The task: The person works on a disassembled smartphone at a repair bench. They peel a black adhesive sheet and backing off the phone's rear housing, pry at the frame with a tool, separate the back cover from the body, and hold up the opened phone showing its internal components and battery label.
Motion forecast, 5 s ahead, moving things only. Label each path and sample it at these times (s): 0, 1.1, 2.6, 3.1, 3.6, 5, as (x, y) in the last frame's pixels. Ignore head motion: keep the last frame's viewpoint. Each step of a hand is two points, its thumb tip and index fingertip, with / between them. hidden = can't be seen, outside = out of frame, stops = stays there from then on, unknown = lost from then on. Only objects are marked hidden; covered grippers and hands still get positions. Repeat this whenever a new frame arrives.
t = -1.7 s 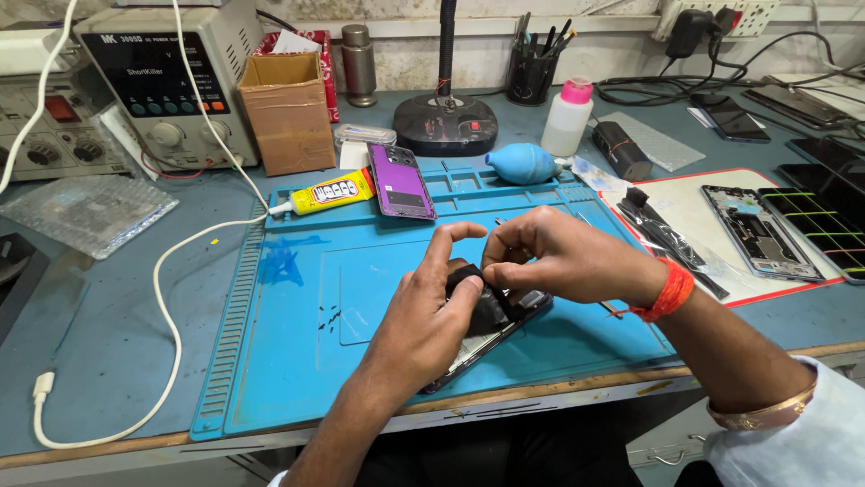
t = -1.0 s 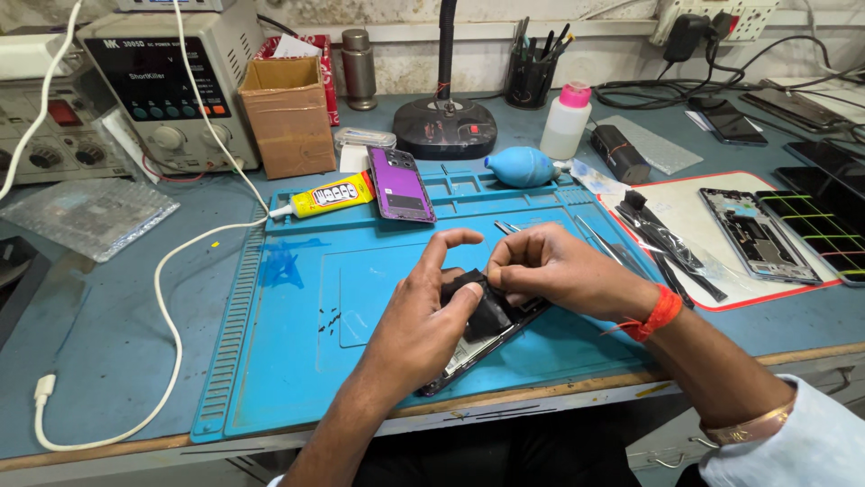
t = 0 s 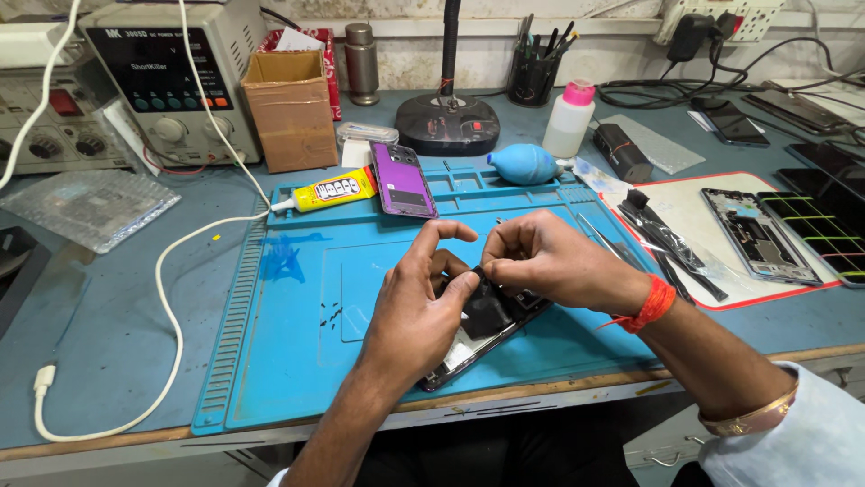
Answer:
opened smartphone body: (482, 333) (481, 332) (478, 327) (472, 311) stops
black adhesive sheet with silver backing: (484, 304) (482, 300) (479, 300) (468, 285) (467, 289) (470, 292)
left hand: (474, 276)/(470, 240) (478, 280)/(477, 248) (474, 288)/(459, 269) (488, 294)/(471, 256) (480, 298)/(467, 262) (477, 301)/(463, 271)
right hand: (487, 274)/(493, 282) (487, 270)/(487, 285) (486, 273)/(488, 287) (498, 301)/(509, 316) (497, 295)/(499, 316) (502, 286)/(500, 310)

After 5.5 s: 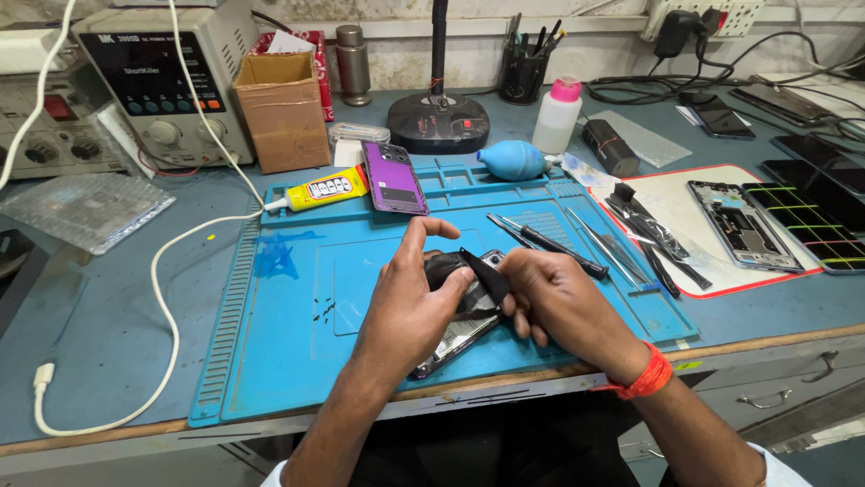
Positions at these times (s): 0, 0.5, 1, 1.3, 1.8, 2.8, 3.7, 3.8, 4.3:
left hand: (468, 271)/(452, 238) (470, 264)/(452, 227) (459, 272)/(449, 257) (458, 271)/(447, 261) (459, 272)/(446, 263) (457, 269)/(444, 271) (458, 269)/(459, 265) (460, 267)/(456, 264) (490, 284)/(477, 246)
right hand: (514, 255)/(496, 290) (481, 264)/(494, 288) (479, 262)/(486, 278) (483, 258)/(492, 292) (488, 253)/(498, 293) (495, 249)/(496, 285) (509, 267)/(519, 301) (500, 289)/(516, 311) (504, 283)/(513, 306)

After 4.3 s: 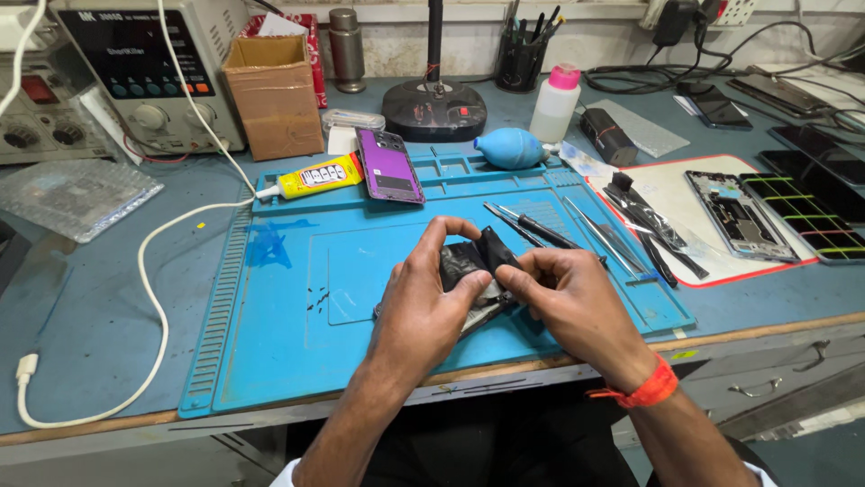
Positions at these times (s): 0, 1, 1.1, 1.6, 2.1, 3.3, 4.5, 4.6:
black adhesive sheet with silver backing: (484, 258) (488, 261) (486, 263) (485, 268) (485, 281) (486, 282) (498, 269) (499, 270)
left hand: (486, 274)/(473, 236) (480, 280)/(468, 249) (481, 278)/(467, 242) (490, 279)/(472, 246) (474, 259)/(474, 230) (467, 264)/(457, 252) (514, 274)/(478, 235) (490, 288)/(469, 247)
right hand: (500, 274)/(509, 297) (510, 268)/(510, 286) (529, 259)/(516, 275) (500, 241)/(504, 254) (492, 255)/(500, 274) (501, 253)/(510, 270) (508, 278)/(512, 296) (509, 275)/(517, 298)

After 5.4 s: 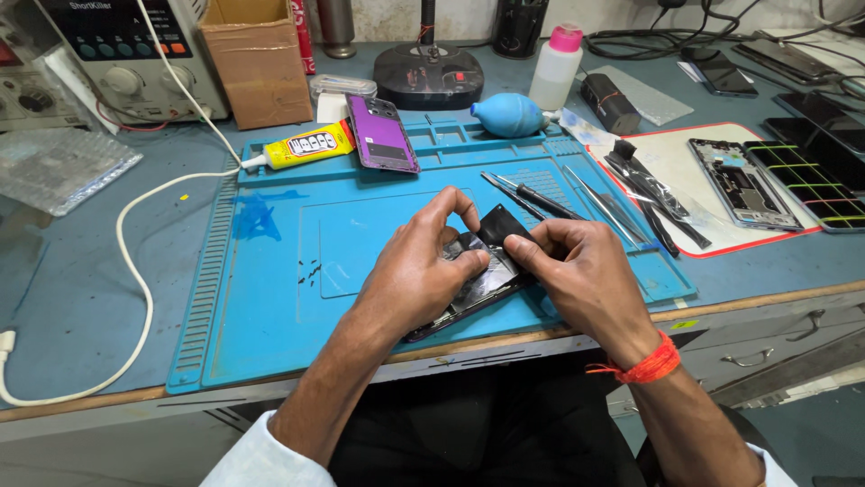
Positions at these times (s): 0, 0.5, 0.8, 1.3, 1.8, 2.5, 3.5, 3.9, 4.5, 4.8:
left hand: (483, 259)/(464, 231) (488, 257)/(462, 251) (486, 260)/(451, 263) (479, 263)/(462, 247) (484, 237)/(465, 206) (480, 240)/(471, 211) (475, 241)/(470, 213) (486, 237)/(468, 216) (497, 279)/(477, 219) (496, 278)/(474, 220)
right hand: (510, 241)/(521, 265) (513, 238)/(524, 261) (515, 237)/(526, 261) (513, 245)/(512, 236) (492, 218)/(501, 242) (509, 228)/(514, 249) (517, 228)/(519, 248) (515, 263)/(541, 290) (518, 253)/(539, 283) (519, 249)/(539, 278)

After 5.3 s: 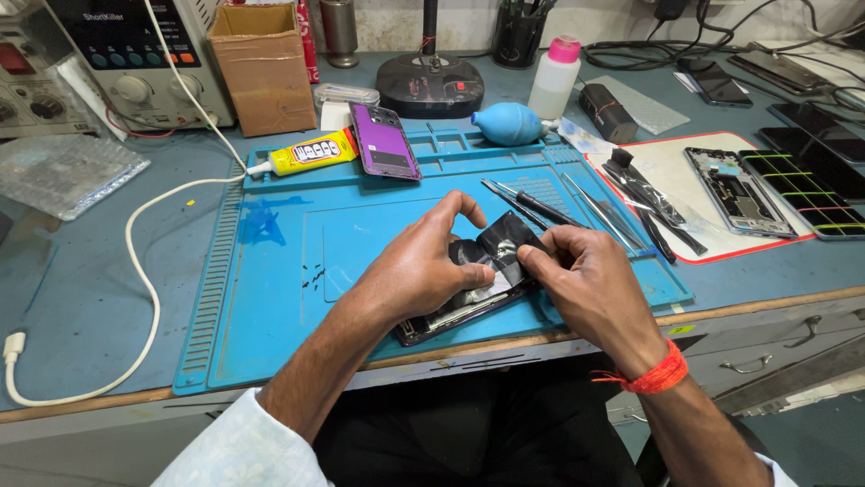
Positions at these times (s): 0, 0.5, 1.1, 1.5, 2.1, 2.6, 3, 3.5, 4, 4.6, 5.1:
left hand: (495, 283)/(475, 228) (490, 286)/(476, 225) (482, 258)/(467, 219) (482, 256)/(464, 223) (481, 256)/(463, 225) (480, 256)/(464, 225) (477, 256)/(463, 228) (481, 254)/(467, 230) (495, 287)/(472, 232) stops
right hand: (524, 251)/(541, 278) (524, 251)/(530, 255) (515, 238)/(529, 259) (520, 238)/(530, 254) (525, 236)/(534, 251) (526, 234)/(538, 251) (528, 235)/(539, 255) (527, 269)/(541, 286) (526, 266)/(544, 289) (524, 263)/(534, 282) (526, 262)/(537, 283)

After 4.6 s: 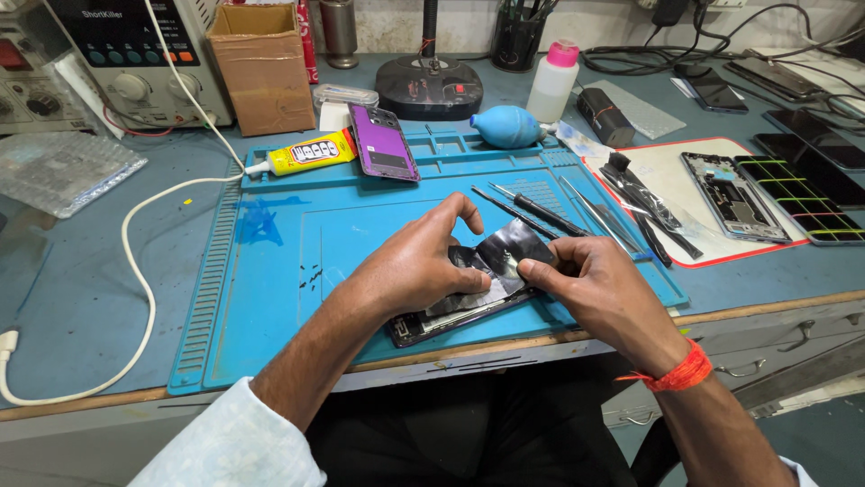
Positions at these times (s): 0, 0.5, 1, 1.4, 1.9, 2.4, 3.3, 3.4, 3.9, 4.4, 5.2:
opened smartphone body: (465, 292) (465, 292) (465, 292) (468, 292) (471, 293) (472, 292) (476, 294) (475, 295) (477, 295) (477, 294) (486, 295)
left hand: (488, 290)/(471, 232) (488, 288)/(477, 235) (487, 291)/(482, 257) (488, 290)/(480, 258) (487, 273)/(469, 240) (491, 271)/(474, 240) (477, 273)/(478, 254) (484, 274)/(483, 253) (481, 277)/(474, 267) (479, 279)/(471, 270) (478, 289)/(490, 272)
right hand: (521, 265)/(531, 285) (523, 265)/(534, 286) (526, 268)/(534, 282) (516, 245)/(523, 265) (515, 248)/(549, 278) (516, 247)/(550, 278) (532, 248)/(553, 270) (528, 247)/(549, 269) (527, 246)/(544, 261) (530, 247)/(545, 214) (527, 254)/(525, 238)

